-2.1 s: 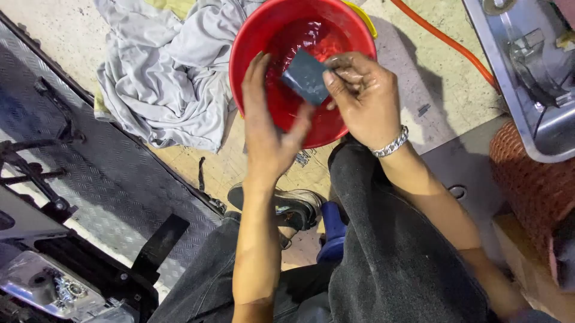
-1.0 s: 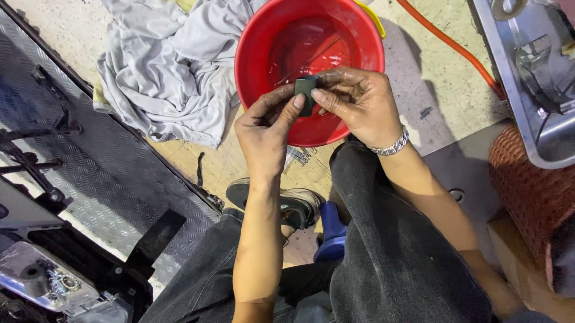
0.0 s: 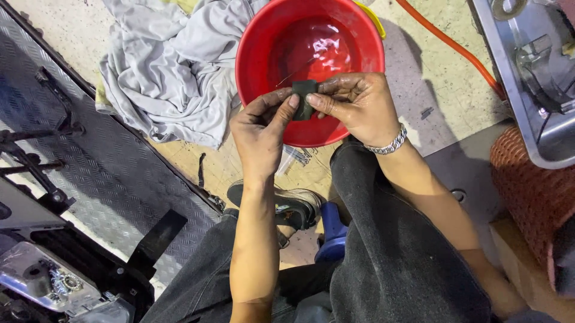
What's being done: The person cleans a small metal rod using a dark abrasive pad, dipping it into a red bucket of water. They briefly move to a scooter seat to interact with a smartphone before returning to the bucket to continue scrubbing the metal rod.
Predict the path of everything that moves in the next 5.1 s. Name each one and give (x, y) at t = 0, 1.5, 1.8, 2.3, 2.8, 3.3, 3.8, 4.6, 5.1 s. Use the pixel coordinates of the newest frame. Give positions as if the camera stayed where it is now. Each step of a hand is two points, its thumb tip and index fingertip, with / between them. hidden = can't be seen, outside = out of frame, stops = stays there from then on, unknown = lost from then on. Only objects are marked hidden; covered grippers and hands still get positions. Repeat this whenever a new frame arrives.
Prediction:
dark abrasive pad: (304, 98) (284, 105) (283, 106) (284, 105) (292, 105) (304, 102) (304, 77) hidden hidden
left hand: (301, 97)/(293, 90) (288, 92)/(286, 91) (302, 102)/(295, 99) (301, 96)/(294, 94) (273, 82)/(279, 95) (281, 100)/(270, 90) (308, 94)/(298, 70) unknown
right hand: (309, 99)/(313, 94) (298, 116)/(302, 114) (300, 116)/(303, 118) (301, 106)/(303, 114) (311, 110)/(303, 103) (317, 93)/(315, 84) (313, 79)/(315, 73) unknown

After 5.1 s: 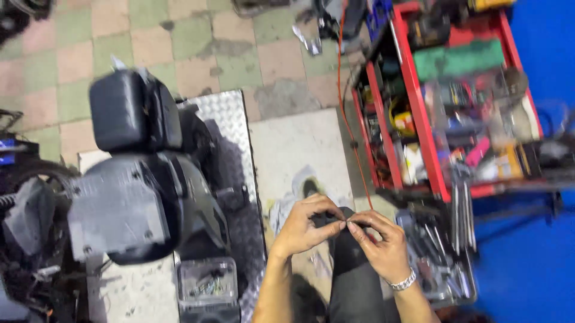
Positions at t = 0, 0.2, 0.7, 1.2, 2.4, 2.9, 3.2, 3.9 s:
dark abrasive pad: (345, 222) (317, 112) outside outside outside outside outside outside
left hand: (345, 223)/(343, 219) (317, 108)/(313, 110) outside outside outside outside outside outside
right hand: (350, 225)/(350, 224) (321, 115)/(322, 118) outside outside outside outside outside outside

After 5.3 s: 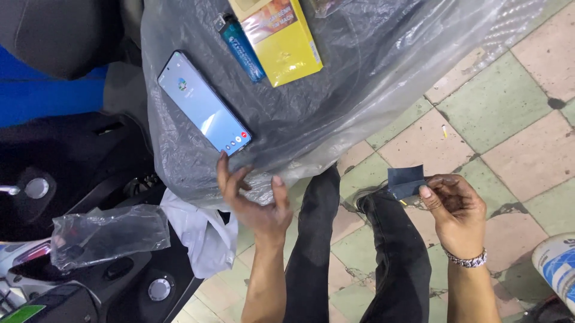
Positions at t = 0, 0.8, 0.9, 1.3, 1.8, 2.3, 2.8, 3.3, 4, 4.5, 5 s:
dark abrasive pad: (406, 181) (415, 150) (414, 148) (406, 158) (414, 170) (411, 173) (411, 168) (413, 161) (417, 164) stops
left hand: (274, 176)/(245, 170) (419, 145)/(422, 138) (416, 142)/(421, 137) (406, 151)/(408, 143) (420, 162)/(421, 159) (424, 166)/(424, 163) (420, 157)/(424, 155) (421, 151)/(422, 154) (425, 152)/(424, 159) (424, 149)/(425, 155) (423, 153)/(428, 159)
right hand: (424, 191)/(432, 187) (428, 142)/(430, 139) (428, 142)/(430, 140) (421, 151)/(417, 149) (423, 165)/(427, 161) (430, 166)/(426, 161) (432, 159)/(423, 159) (428, 156)/(423, 152) (442, 159)/(432, 154) (442, 163)/(431, 159) (443, 166)/(433, 160)

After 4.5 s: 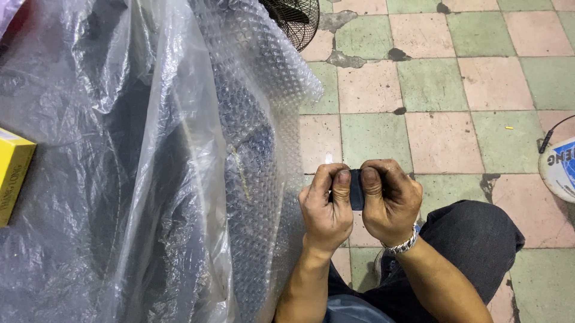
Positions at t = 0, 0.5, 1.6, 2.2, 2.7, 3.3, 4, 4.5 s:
dark abrasive pad: (356, 190) (361, 190) (360, 188) (359, 183) (352, 169) (354, 174) (377, 161) (378, 154)
left hand: (338, 170)/(349, 175) (343, 173)/(356, 175) (340, 171)/(352, 171) (330, 167)/(340, 168) (362, 166)/(364, 174) (352, 169)/(355, 197) (371, 153)/(374, 184) (367, 143)/(373, 172)
right hand: (371, 167)/(361, 176) (378, 169)/(365, 175) (382, 165)/(370, 172) (383, 158)/(371, 160) (362, 173)/(363, 192) (362, 172)/(365, 200) (389, 156)/(381, 177) (387, 154)/(380, 176)

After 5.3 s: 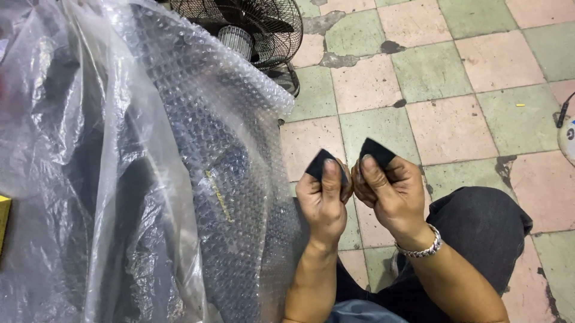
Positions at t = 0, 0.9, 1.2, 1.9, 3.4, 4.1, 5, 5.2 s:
dark abrasive pad: (375, 153) (341, 160) (344, 159) (341, 167) (375, 153) (552, 54) hidden hidden
left hand: (328, 159)/(347, 186) (336, 153)/(330, 150) (348, 156)/(339, 152) (358, 161)/(347, 153) (365, 145)/(366, 127) (520, 51)/(517, 24) unknown
right hand: (369, 159)/(364, 178) (356, 176)/(349, 170) (350, 178)/(345, 172) (353, 189)/(349, 194) (384, 159)/(371, 148) outside/(525, 53) unknown

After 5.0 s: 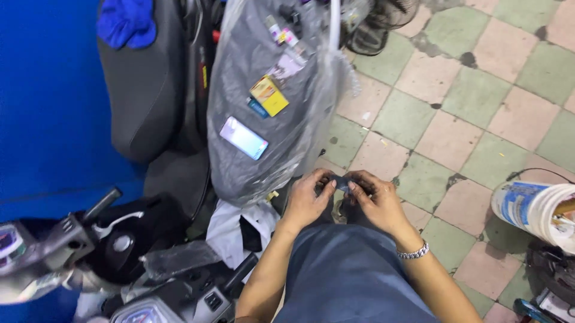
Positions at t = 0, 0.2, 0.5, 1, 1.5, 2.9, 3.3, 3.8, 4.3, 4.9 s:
dark abrasive pad: (341, 182) (323, 182) (308, 171) (336, 144) (452, 41) outside outside outside outside outside
left hand: (334, 179)/(333, 174) (317, 179)/(313, 174) (294, 173)/(291, 168) (317, 135)/(321, 139) (453, 27)/(449, 21) outside outside outside outside outside
right hand: (350, 183)/(344, 177) (332, 179)/(327, 175) (320, 174)/(316, 167) (342, 147)/(341, 139) (452, 47)/(454, 42) outside outside outside outside outside

